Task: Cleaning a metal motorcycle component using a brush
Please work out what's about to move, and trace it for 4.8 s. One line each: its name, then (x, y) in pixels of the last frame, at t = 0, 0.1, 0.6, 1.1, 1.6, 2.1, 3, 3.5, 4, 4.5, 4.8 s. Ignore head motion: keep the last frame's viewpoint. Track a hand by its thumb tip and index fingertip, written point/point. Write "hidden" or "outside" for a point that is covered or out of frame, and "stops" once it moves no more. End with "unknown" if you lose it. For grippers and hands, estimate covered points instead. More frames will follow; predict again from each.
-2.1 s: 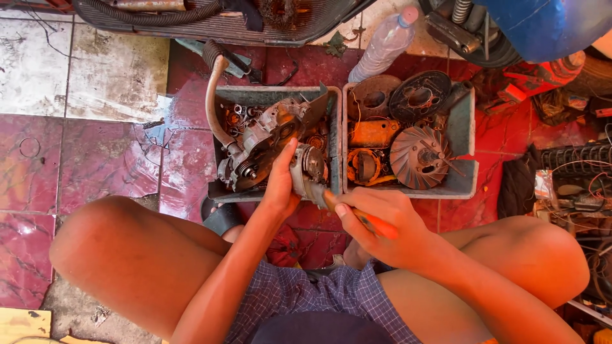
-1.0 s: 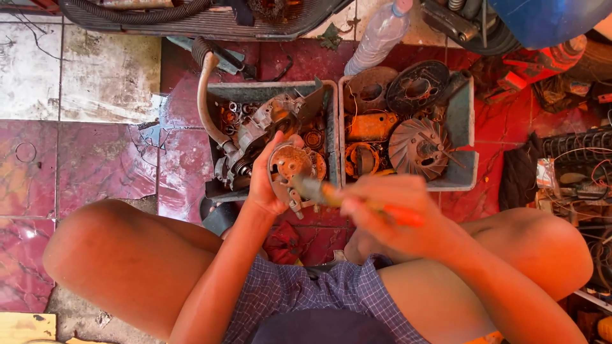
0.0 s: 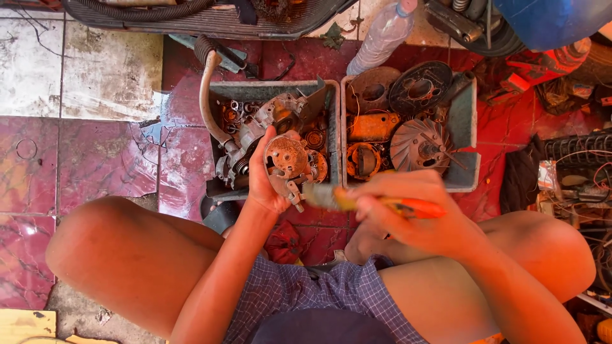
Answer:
grey metal motorcycle component: (286, 166) (285, 163) (275, 154) (264, 143) (273, 141) (265, 135) (271, 138) stops
paintbrush with orange-tipped yellow handle: (371, 202) (368, 206) (348, 204) (351, 200) (338, 199) (321, 195) (320, 189) (315, 193) (317, 194) (316, 199) (323, 195)
left hand: (268, 128)/(293, 140) (264, 128)/(294, 138) (252, 138)/(276, 137) (243, 136)/(265, 131) (251, 139)/(272, 130) (242, 129)/(263, 118) (251, 133)/(271, 124) (243, 130)/(262, 122) (238, 128)/(258, 121) (236, 124)/(256, 116) (231, 127)/(251, 119)
right hand: (360, 197)/(347, 199) (352, 206)/(344, 209) (340, 206)/(327, 196) (341, 203)/(332, 190) (327, 205)/(319, 196) (317, 205)/(308, 197) (314, 198)/(313, 188) (309, 202)/(307, 190) (307, 198)/(304, 189) (307, 203)/(303, 194) (311, 199)/(309, 192)

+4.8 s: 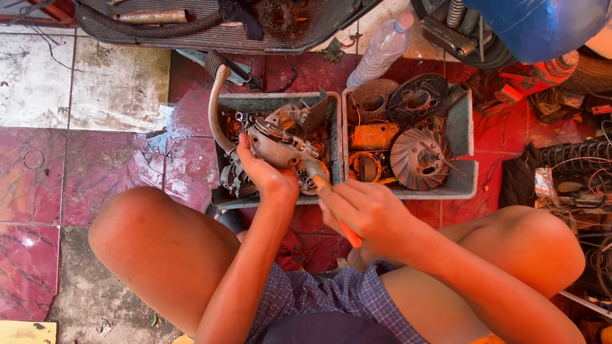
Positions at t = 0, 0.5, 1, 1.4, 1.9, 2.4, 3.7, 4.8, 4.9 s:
grey metal motorcycle component: (276, 147) (270, 147) (264, 146) (266, 154) (271, 178) (278, 176) (301, 179) stops
paintbrush with orange-tipped yellow handle: (331, 199) (328, 209) (366, 182) (359, 202) (360, 201) (355, 210) (366, 192) (359, 196) (357, 212)
left hand: (240, 136)/(258, 128) (245, 133)/(266, 127) (235, 121)/(266, 127) (234, 121)/(274, 126) (251, 139)/(276, 150) (262, 142)/(280, 149) (283, 149)/(318, 140) (288, 150)/(319, 147) (287, 151)/(318, 149)
right hand: (320, 203)/(317, 196) (321, 214)/(318, 203) (357, 192)/(347, 180) (354, 202)/(342, 197) (356, 199)/(342, 199) (352, 211)/(338, 211) (356, 202)/(342, 193) (348, 206)/(337, 201) (346, 214)/(335, 211)

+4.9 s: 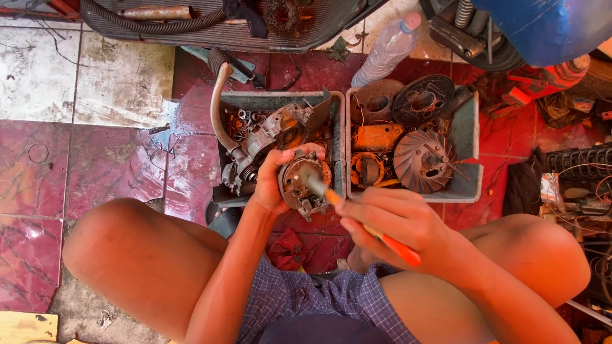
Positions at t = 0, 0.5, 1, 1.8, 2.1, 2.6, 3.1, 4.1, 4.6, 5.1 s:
grey metal motorcycle component: (304, 183) (302, 187) (305, 186) (311, 184) (313, 183) (300, 169) (305, 175) (307, 193) (302, 211) (297, 209)
paintbrush with orange-tipped yellow handle: (358, 218) (359, 219) (353, 237) (348, 237) (346, 234) (360, 207) (371, 203) (392, 204) (404, 202) (392, 191)
left hand: (290, 152)/(321, 150) (289, 152)/(319, 151) (294, 155)/(322, 154) (305, 159)/(326, 155) (309, 159)/(325, 153) (308, 164)/(305, 148) (318, 179)/(303, 154) (325, 221)/(312, 173) (278, 172)/(328, 188) (278, 155)/(325, 189)
right hand: (346, 219)/(335, 215) (350, 220)/(341, 217) (342, 232)/(332, 231) (341, 235)/(332, 235) (335, 231)/(331, 231) (346, 210)/(340, 203) (361, 197)/(355, 203) (380, 183)/(383, 211) (380, 190)/(404, 210) (381, 174)/(393, 202)

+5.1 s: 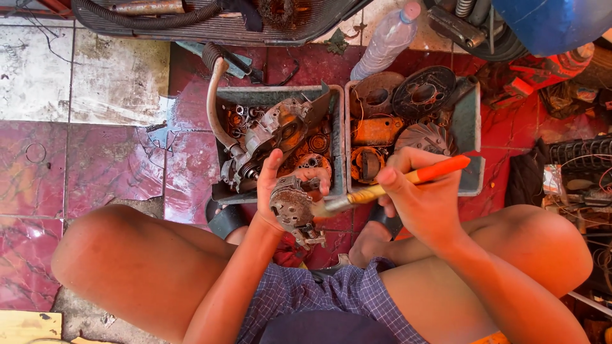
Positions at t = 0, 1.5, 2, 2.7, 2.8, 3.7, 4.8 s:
grey metal motorcycle component: (295, 205) (304, 195) (306, 178) (302, 176) (304, 179) (293, 148) (278, 144)
paintbrush with orange-tipped yellow handle: (390, 186) (378, 200) (378, 183) (351, 216) (349, 214) (355, 190) (332, 154)
left hand: (273, 152)/(322, 185) (286, 165)/(326, 166) (296, 145)/(323, 157) (293, 148)/(318, 154) (295, 149)/(320, 154) (298, 113)/(316, 127) (269, 103)/(297, 123)
right hand: (378, 169)/(391, 198) (360, 201)/(367, 198) (366, 180)/(364, 179) (337, 216)/(336, 213) (337, 213)/(334, 210) (339, 197)/(335, 189) (323, 158)/(314, 154)

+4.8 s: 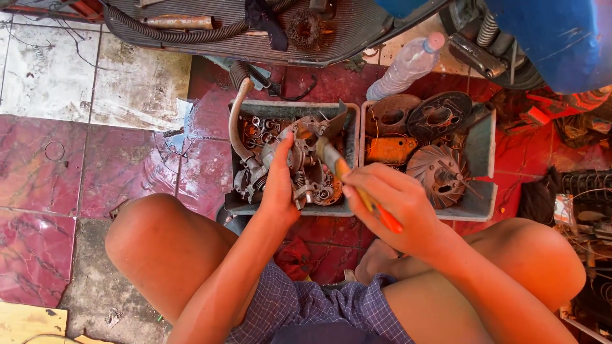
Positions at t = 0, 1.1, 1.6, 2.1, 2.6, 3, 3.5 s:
grey metal motorcycle component: (299, 167) (308, 177) (303, 187) (297, 200) (302, 200) (304, 198) (300, 195)
paintbrush with orange-tipped yellow handle: (357, 186) (348, 217) (395, 217) (356, 250) (348, 243) (352, 229) (339, 242)
left hand: (295, 129)/(318, 146) (303, 142)/(329, 156) (313, 148)/(322, 158) (320, 177)/(329, 184) (323, 179)/(333, 183) (326, 176)/(338, 174) (321, 175)/(337, 174)
right hand: (348, 190)/(340, 185) (342, 220)/(332, 217) (385, 223)/(386, 212) (344, 256)/(345, 243) (331, 245)/(334, 233) (335, 225)/(330, 215) (323, 236)/(320, 229)

